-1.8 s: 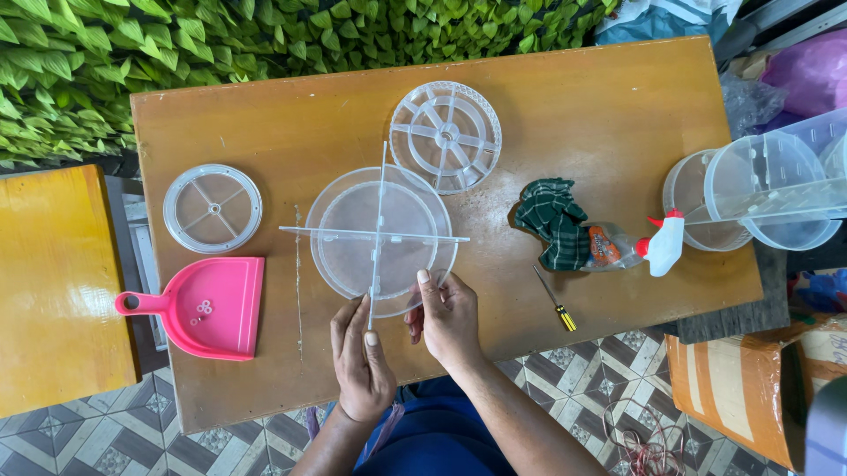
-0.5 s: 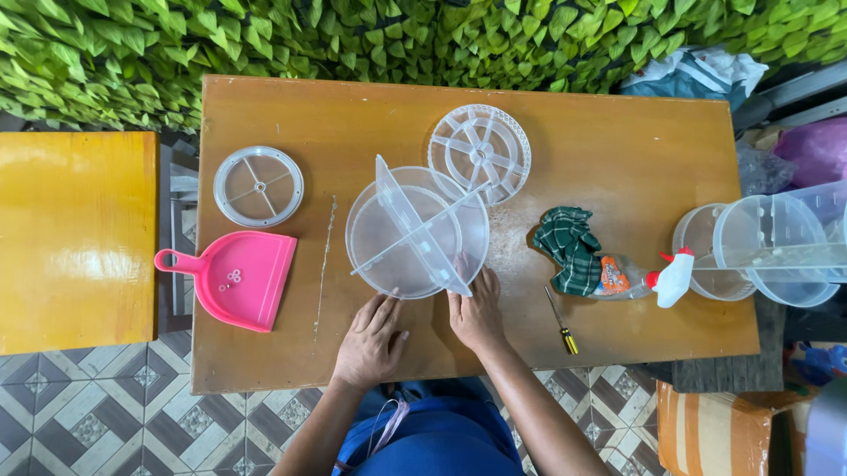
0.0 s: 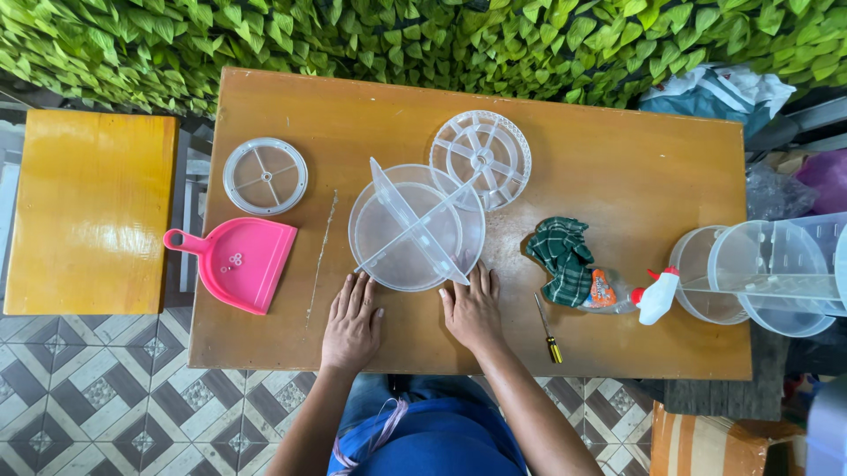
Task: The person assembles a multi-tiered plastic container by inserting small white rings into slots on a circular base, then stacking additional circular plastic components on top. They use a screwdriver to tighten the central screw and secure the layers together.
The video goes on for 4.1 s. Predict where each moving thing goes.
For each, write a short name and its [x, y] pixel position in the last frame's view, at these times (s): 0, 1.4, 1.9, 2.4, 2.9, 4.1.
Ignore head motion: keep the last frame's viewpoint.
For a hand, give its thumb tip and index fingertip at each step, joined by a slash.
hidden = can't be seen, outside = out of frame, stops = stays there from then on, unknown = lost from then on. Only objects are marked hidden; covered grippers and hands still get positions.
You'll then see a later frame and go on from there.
clear plastic organizer with cross dividers: [416, 229] [416, 229] [405, 242] [386, 234] [379, 240] [429, 238]
left hand: [379, 310]/[367, 277] [384, 318]/[369, 282] [384, 315]/[357, 284] [381, 316]/[367, 291] [356, 333]/[356, 309] [358, 245]/[349, 277]
right hand: [441, 291]/[455, 260] [443, 289]/[453, 257] [448, 298]/[450, 284] [438, 322]/[446, 300] [459, 282]/[464, 238] [490, 221]/[483, 222]

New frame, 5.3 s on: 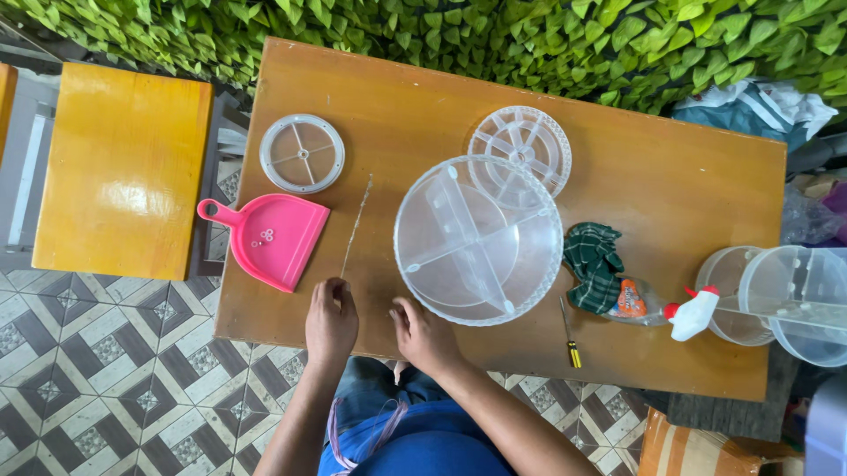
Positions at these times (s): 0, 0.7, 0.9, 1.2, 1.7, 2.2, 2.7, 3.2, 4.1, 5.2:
clear plastic ring with four spokes: [302, 153] [302, 153] [298, 151] [300, 151] [269, 158] [453, 252] [514, 235] [505, 234] [495, 237] [493, 237]
yellow and black screwdriver: [570, 337] [570, 337] [570, 337] [570, 337] [570, 337] [570, 337] hidden hidden hidden [567, 317]
left hand: [346, 288]/[341, 283] [261, 191]/[243, 165] [267, 187]/[245, 154] [273, 170]/[248, 147] [226, 189]/[229, 167] [396, 279]/[388, 234] [475, 262]/[442, 216] [469, 257]/[432, 214] [448, 257]/[419, 224] [273, 239]/[271, 237]
right hand: [394, 313]/[397, 303] [323, 186]/[340, 169] [318, 177]/[342, 158] [317, 169]/[340, 155] [298, 187]/[317, 165] [502, 283]/[530, 235] [559, 260]/[582, 218] [546, 261]/[570, 214] [547, 260]/[563, 219] [554, 320]/[559, 315]

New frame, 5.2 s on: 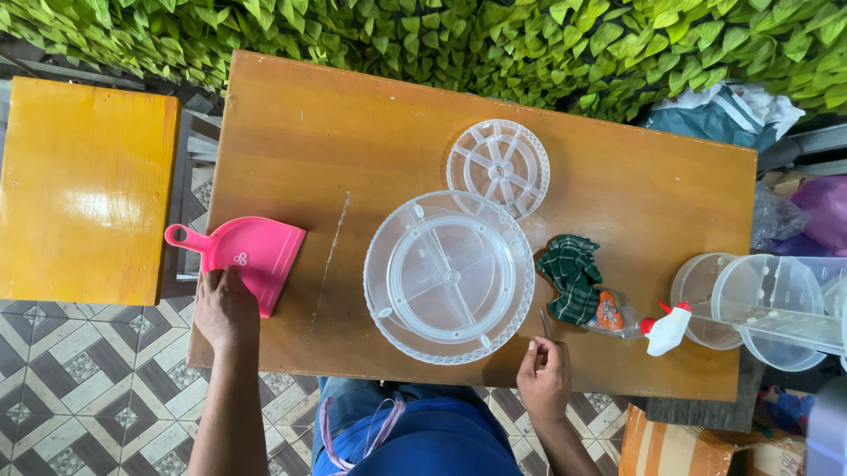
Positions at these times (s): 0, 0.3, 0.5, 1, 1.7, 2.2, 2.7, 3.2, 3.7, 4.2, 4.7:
clear plastic organizer with cross dividers: [449, 276] [449, 276] [449, 276] [449, 276] [449, 276] [449, 276] [449, 276] [449, 276] [457, 272] [465, 270] [464, 270]
yellow and black screwdriver: [545, 336] [550, 347] [549, 342] [543, 355] [532, 352] [526, 352] [522, 352] [548, 344] [592, 287] [508, 243] [501, 242]
small metal screw: hidden [247, 292] [322, 321] hidden hidden hidden hidden [477, 279] [468, 283] [475, 282] [475, 285]
left hand: [236, 271]/[235, 269] [245, 299]/[241, 290] [320, 331]/[317, 321] [454, 300]/[465, 273] [460, 311]/[473, 271] [460, 300]/[469, 274] [466, 304]/[474, 278] [460, 312]/[477, 279] [446, 315]/[375, 253] [465, 321]/[393, 254] [463, 322]/[392, 254]
right hand: [531, 343]/[537, 339] [549, 356]/[565, 346] [547, 359]/[558, 351] [544, 372]/[550, 363] [537, 368]/[544, 361] [534, 370]/[541, 363] [532, 369]/[539, 362] [558, 376]/[567, 361] [618, 326]/[614, 305] [517, 277]/[517, 265] [510, 280]/[519, 254]

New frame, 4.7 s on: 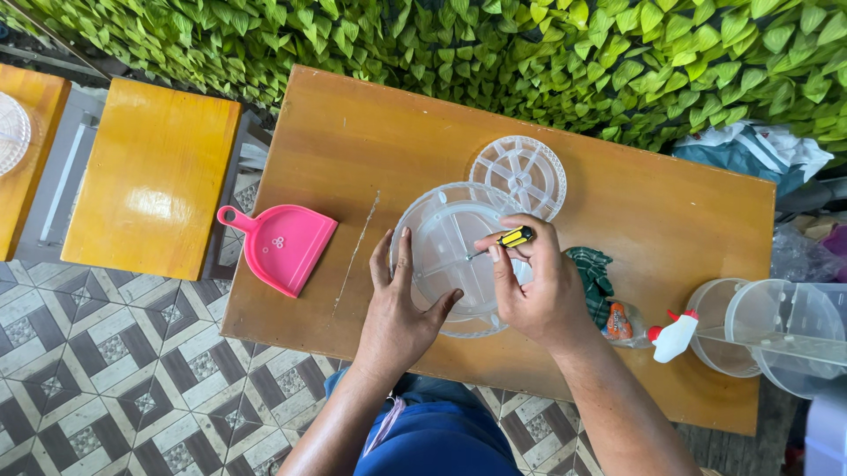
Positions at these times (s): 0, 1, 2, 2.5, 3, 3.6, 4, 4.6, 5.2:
yellow and black screwdriver: [504, 242] [498, 259] [487, 255] [483, 253] [499, 249] [540, 337] [546, 325] hidden hidden
left hand: [458, 297]/[399, 229] [457, 296]/[397, 226] [456, 298]/[399, 229] [455, 299]/[399, 229] [452, 297]/[396, 229] [377, 295]/[353, 256] [360, 316]/[353, 300] [357, 283]/[397, 304] [387, 283]/[408, 289]
right hand: [496, 247]/[505, 225] [495, 269]/[496, 257] [480, 254]/[474, 210] [492, 253]/[505, 209] [519, 255]/[528, 222] [539, 349]/[546, 340] [543, 338]/[553, 336] [540, 292]/[517, 303] [505, 270]/[499, 261]

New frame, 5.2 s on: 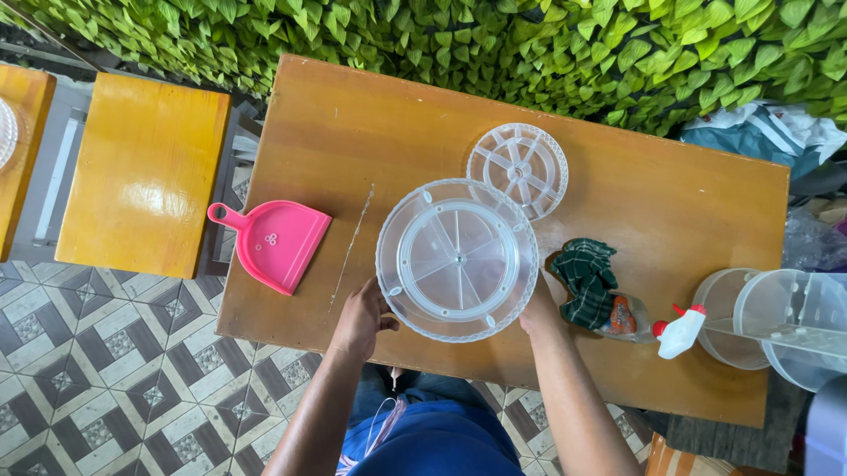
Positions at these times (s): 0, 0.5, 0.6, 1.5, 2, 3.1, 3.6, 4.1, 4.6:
clear plastic organizer with cross dividers: [457, 260] [449, 261] [450, 262] [432, 253] [443, 258] [434, 269] stops
clear plastic ring with four spokes: [459, 259] [452, 260] [452, 261] [432, 285] [439, 268] [429, 259] stops
left hand: [381, 277]/[404, 283] [356, 255]/[370, 272] [357, 259]/[382, 272] [388, 287]/[378, 251] [392, 278]/[387, 252] [364, 310]/[356, 282] [366, 313]/[360, 281] [373, 315]/[364, 282] [374, 316]/[366, 282]
right hand: [502, 261]/[496, 251] [524, 213]/[505, 228] [525, 213]/[504, 221] [485, 273]/[487, 256] [483, 266]/[491, 256] [465, 328]/[476, 292] [459, 327]/[471, 298] [414, 342]/[412, 317] [421, 324]/[425, 302]

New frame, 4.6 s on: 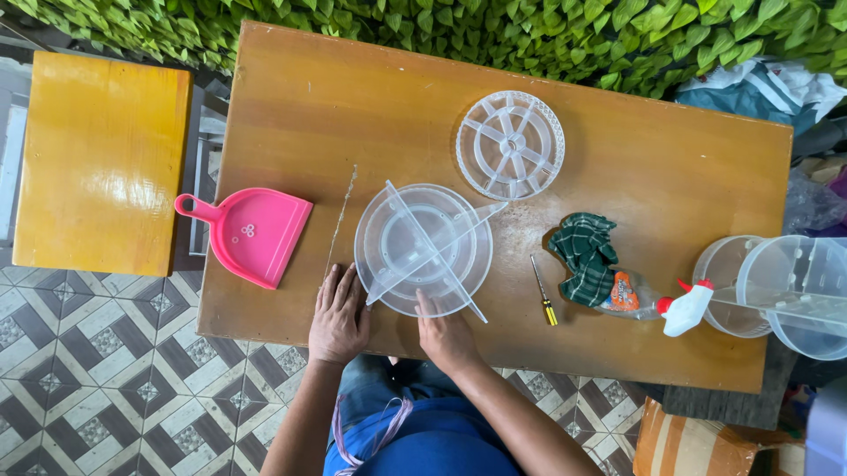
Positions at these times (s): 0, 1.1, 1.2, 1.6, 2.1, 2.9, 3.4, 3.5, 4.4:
round clear compartment tray: [510, 145] [504, 141] [504, 142] [521, 141] [544, 144] [428, 230] [432, 238] [430, 244] [430, 250]
left hand: [367, 306]/[356, 272] [381, 302]/[357, 271] [380, 302]/[357, 276] [382, 303]/[355, 273] [303, 274]/[303, 246] [338, 269]/[339, 243] [348, 266]/[341, 235] [343, 263]/[340, 234] [342, 271]/[337, 239]
right hand: [416, 311]/[419, 289] [526, 179]/[532, 178] [531, 185]/[538, 181] [553, 182]/[552, 172] [612, 193]/[613, 146] [515, 249]/[518, 195] [513, 275]/[532, 209] [506, 287]/[529, 218] [498, 297]/[528, 237]

